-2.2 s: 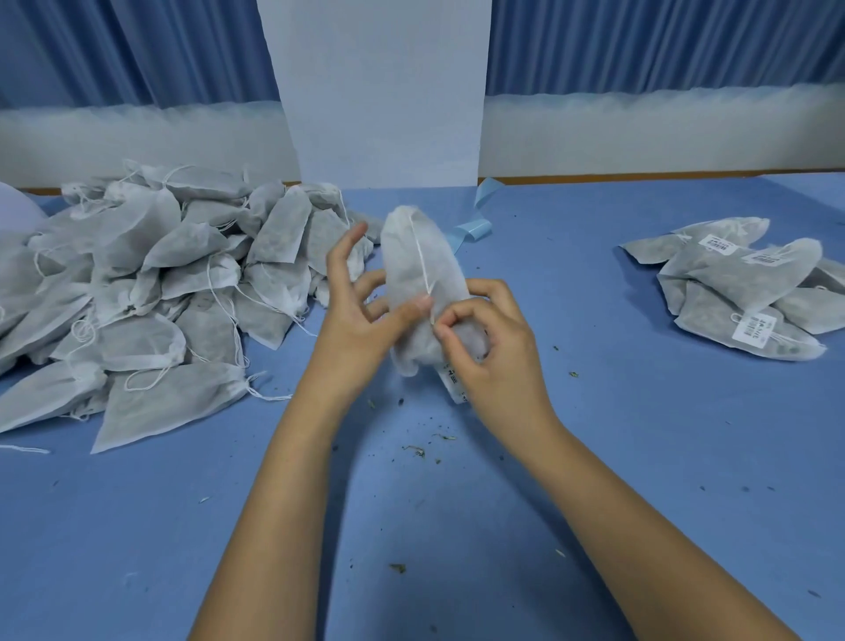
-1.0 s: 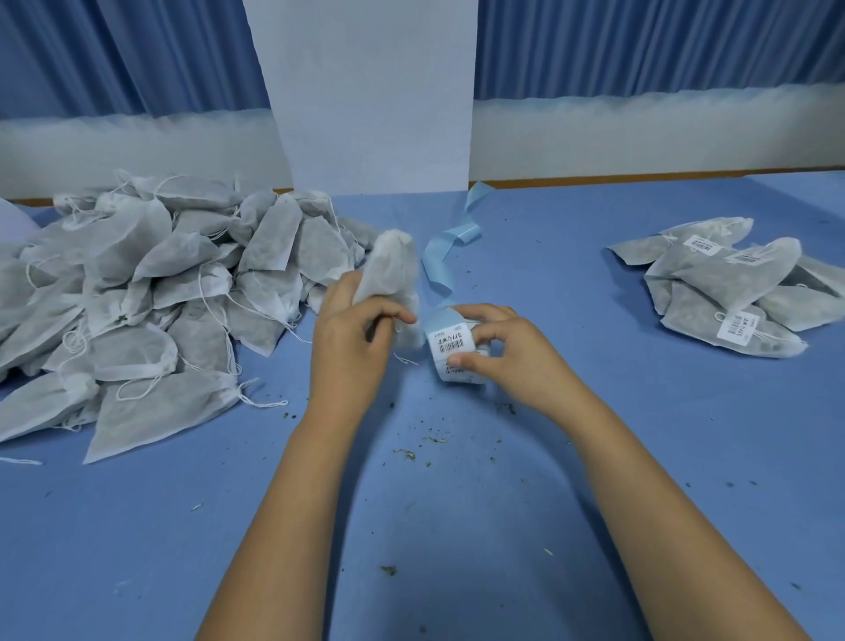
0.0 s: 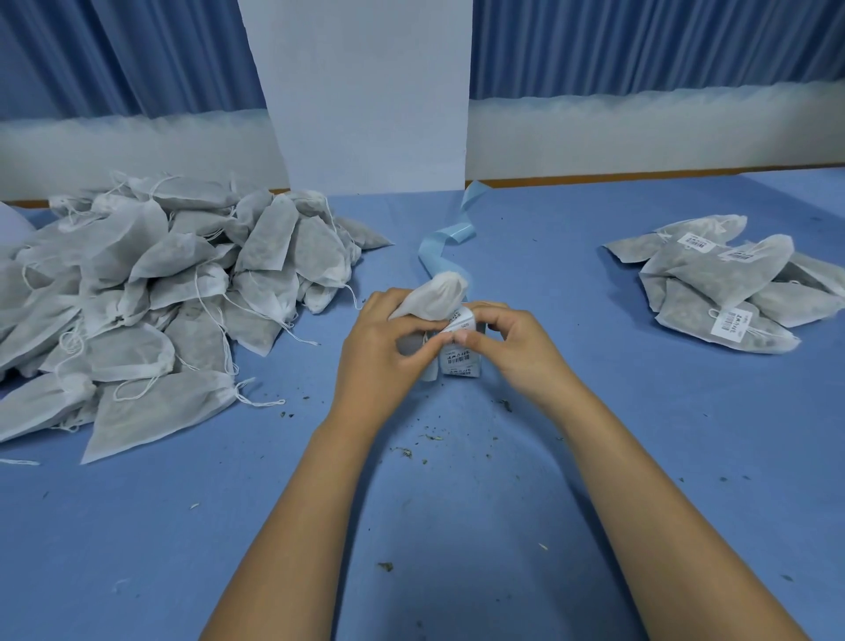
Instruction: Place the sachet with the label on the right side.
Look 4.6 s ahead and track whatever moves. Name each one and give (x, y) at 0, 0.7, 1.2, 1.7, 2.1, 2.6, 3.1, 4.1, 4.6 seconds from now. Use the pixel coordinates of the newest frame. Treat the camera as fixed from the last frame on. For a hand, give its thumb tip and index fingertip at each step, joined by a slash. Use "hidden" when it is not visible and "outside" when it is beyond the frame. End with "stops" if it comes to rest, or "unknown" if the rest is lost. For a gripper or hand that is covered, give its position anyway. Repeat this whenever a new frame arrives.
white drawstring sachet: (430, 301) (433, 304) (365, 297) (349, 295) (352, 293) (355, 266) (375, 268) (372, 284) (386, 298)
roll of barcode labels on blue backing: (459, 352) (454, 356) (451, 353) (461, 344) (443, 366) stops
white barcode label: (459, 321) (449, 325) (383, 293) (363, 284) (369, 284) (385, 279) (418, 300) (360, 289) (368, 291)
white barcode label: hidden hidden (443, 336) (466, 314) (436, 320) (429, 329) stops
left hand: (450, 330)/(448, 321) (444, 331)/(438, 326) (367, 296)/(382, 299) (347, 284)/(361, 288) (350, 287)/(364, 292) (363, 281)/(368, 286) (397, 292)/(392, 273) (379, 306)/(356, 235) (370, 290)/(362, 241)
right hand: (452, 336)/(442, 330) (452, 331)/(449, 348) (458, 328)/(457, 341) (457, 335)/(488, 324) (443, 330)/(473, 333) (428, 273)/(419, 308) (434, 297)/(429, 309) (376, 285)/(383, 301) (376, 288)/(411, 284)

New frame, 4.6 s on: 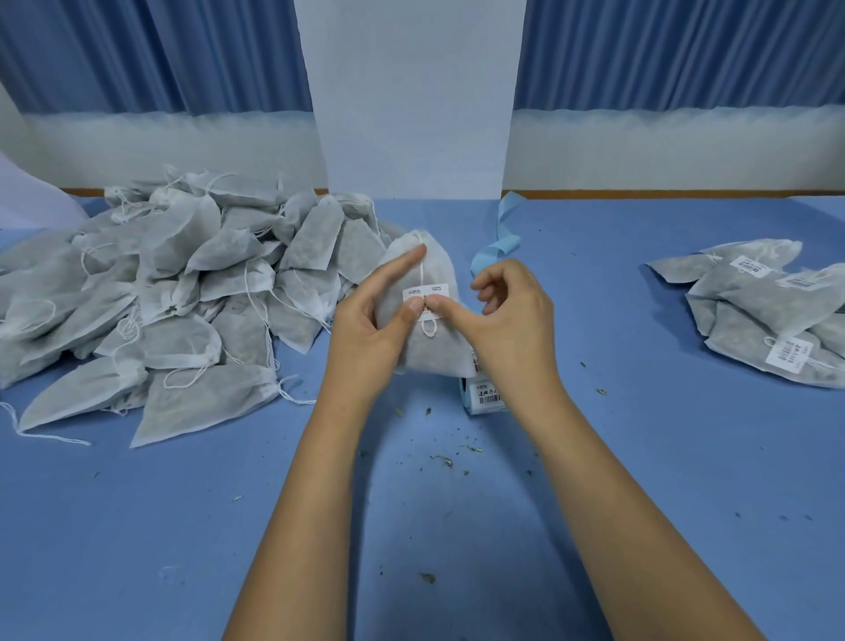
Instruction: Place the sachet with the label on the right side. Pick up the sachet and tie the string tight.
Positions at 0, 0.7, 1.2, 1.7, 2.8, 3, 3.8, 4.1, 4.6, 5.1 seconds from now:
white drawstring sachet: (425, 304) (494, 292) (623, 318) outside stops
white drawstring sachet: (358, 251) (358, 251) (358, 251) (358, 251) (364, 256) (384, 297) (430, 364) (379, 400) (391, 400) (397, 410)
white barcode label: (426, 297) (515, 288) (693, 326) outside hidden hidden hidden hidden hidden hidden
left hand: (425, 296)/(423, 247) (508, 285)/(481, 262) (687, 324)/(660, 299) (729, 307)/(695, 303) (383, 291)/(399, 291) (400, 276)/(416, 281) (441, 293)/(442, 278) (435, 300)/(440, 310) (436, 296)/(447, 285) (481, 331)/(487, 331)
right hand: (430, 295)/(465, 292) (531, 285)/(527, 288) (701, 351)/(692, 351) (777, 334)/(780, 333) (518, 319)/(518, 320) (508, 299)/(499, 308) (499, 278)/(472, 287) (510, 277)/(500, 282) (451, 324)/(449, 332) (488, 299)/(491, 307)

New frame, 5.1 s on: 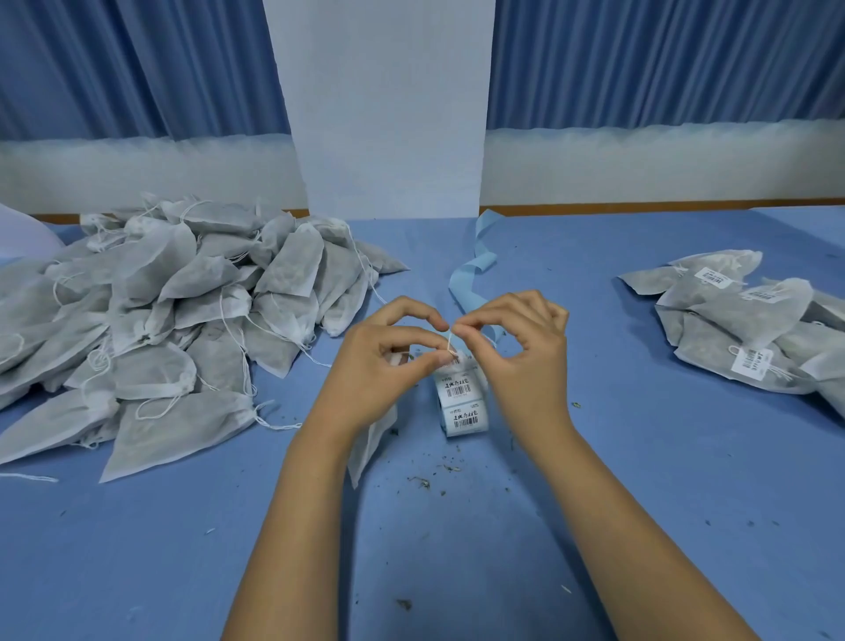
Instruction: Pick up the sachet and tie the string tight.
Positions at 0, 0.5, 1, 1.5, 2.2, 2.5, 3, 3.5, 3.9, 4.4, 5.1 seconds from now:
white drawstring sachet: (371, 434) (375, 429) (376, 431) (368, 427) (369, 353) (370, 345) (419, 313) (412, 299) (436, 328) (434, 328) (437, 306)
white barcode label: (448, 360) (448, 360) (448, 360) (448, 360) hidden hidden hidden (444, 362) (456, 363) (455, 360) (463, 331)
left hand: (451, 351)/(456, 352) (426, 315)/(430, 319) (438, 322)/(446, 329) (418, 322)/(425, 326) (336, 295)/(343, 265) (326, 286)/(347, 249) (425, 312)/(380, 275) (413, 333)/(424, 328) (459, 376)/(453, 347) (447, 356)/(454, 356) (450, 328)/(448, 322)
right hand: (456, 320)/(459, 328) (435, 337)/(436, 349) (438, 334)/(447, 345) (491, 317)/(487, 324) (419, 355)/(422, 364) (400, 374)/(401, 375) (437, 349)/(436, 352) (448, 390)/(458, 355) (455, 379)/(463, 360) (459, 367)/(458, 363) (469, 318)/(460, 350)

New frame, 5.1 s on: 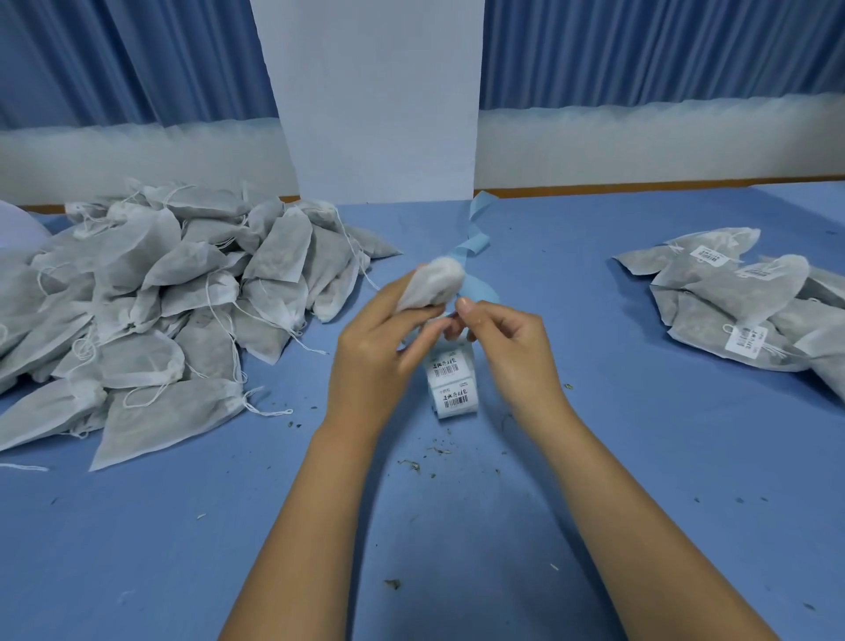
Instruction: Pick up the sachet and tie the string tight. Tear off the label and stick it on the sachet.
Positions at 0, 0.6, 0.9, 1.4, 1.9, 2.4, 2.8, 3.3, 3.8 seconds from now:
white drawstring sachet: (429, 289) (381, 279) (420, 275) (438, 283) (451, 299) (519, 319) (605, 375) (716, 239) (716, 239)
white barcode label: (450, 313) (469, 293) (434, 308) (443, 310) (450, 309) (550, 319) (686, 371) (842, 235) hidden
left hand: (437, 310)/(435, 304) (392, 291)/(393, 259) (432, 315)/(438, 271) (442, 308)/(449, 278) (468, 320)/(457, 272) (537, 311)/(543, 272) (677, 375)/(660, 396) (762, 328)/(762, 348) (492, 281)/(503, 281)
right hand: (456, 299)/(447, 333) (477, 289)/(482, 319) (441, 313)/(437, 326) (440, 313)/(450, 335) (457, 300)/(466, 301) (559, 315)/(554, 324) (699, 394)/(685, 399) (722, 345)/(718, 342) (484, 306)/(478, 295)

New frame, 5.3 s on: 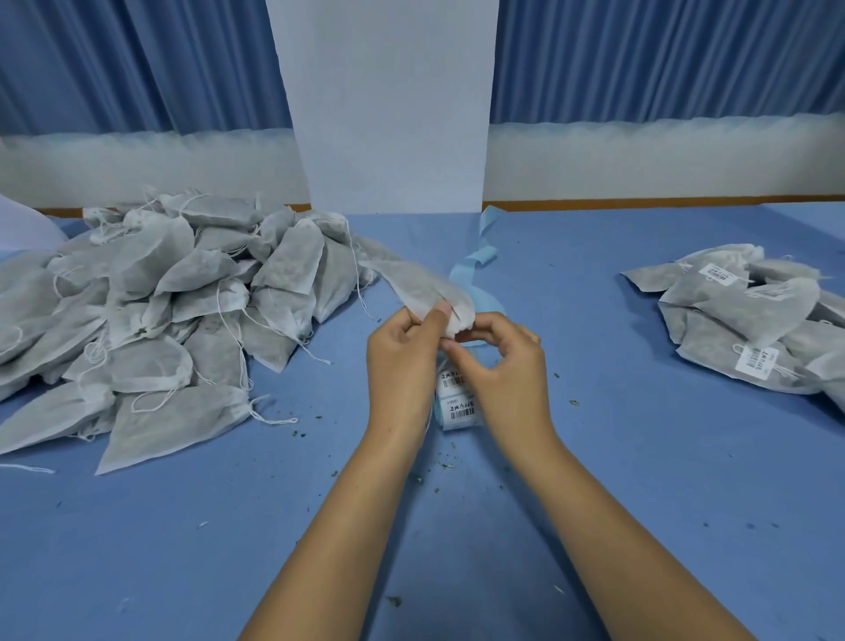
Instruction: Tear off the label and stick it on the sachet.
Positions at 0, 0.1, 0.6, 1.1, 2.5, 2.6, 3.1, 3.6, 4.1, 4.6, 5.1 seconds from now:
white drawstring sachet: (425, 291) (416, 289) (378, 329) hidden (393, 421) (396, 422) (398, 413) (401, 417) (403, 412) (400, 417) (384, 388)
left hand: (440, 306)/(455, 323) (432, 300)/(435, 333) (377, 312)/(367, 341) (433, 322)/(437, 330) (445, 357)/(450, 353) (458, 361)/(459, 357) (441, 330)/(446, 331) (445, 328)/(451, 340) (443, 332)/(453, 340) (442, 326)/(455, 325) (384, 304)/(407, 298)
right hand: (438, 337)/(449, 329) (443, 336)/(443, 338) (447, 338)/(443, 348) (459, 323)/(458, 329) (461, 324)/(456, 337) (468, 320)/(463, 330) (441, 338)/(439, 354) (446, 329)/(456, 334) (454, 324)/(459, 334) (482, 324)/(478, 328) (490, 318)/(484, 324)

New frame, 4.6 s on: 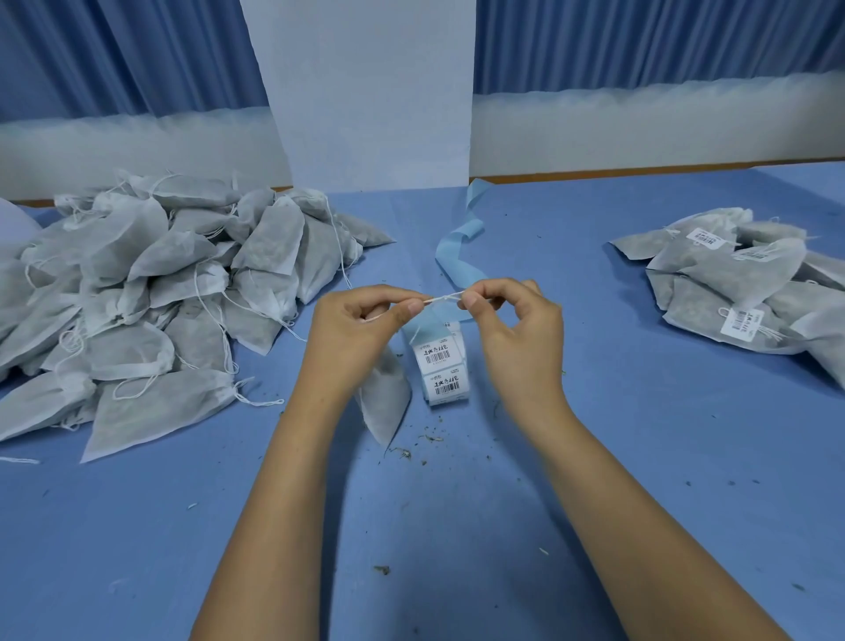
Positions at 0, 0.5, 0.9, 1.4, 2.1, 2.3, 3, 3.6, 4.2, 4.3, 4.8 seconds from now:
white drawstring sachet: (384, 393) (366, 365) (365, 350) (349, 315) (349, 279) (341, 270) (405, 295) (405, 298) (400, 301) stops
left hand: (422, 299)/(434, 297) (363, 279)/(386, 271) (392, 306)/(391, 304) (329, 276)/(330, 237) (356, 278)/(265, 213) (349, 287)/(349, 272) (435, 342)/(431, 314) (430, 353)/(426, 317) (419, 332)/(422, 324) (419, 334)/(422, 323) (419, 335)/(418, 332)
right hand: (464, 295)/(459, 299) (471, 288)/(464, 295) (458, 287)/(454, 297) (390, 338)/(391, 345) (430, 319)/(446, 299) (436, 382)/(434, 336) (438, 330)/(449, 314) (441, 326)/(450, 318) (434, 347)/(445, 319) (436, 352)/(445, 321) (435, 355)/(442, 319)

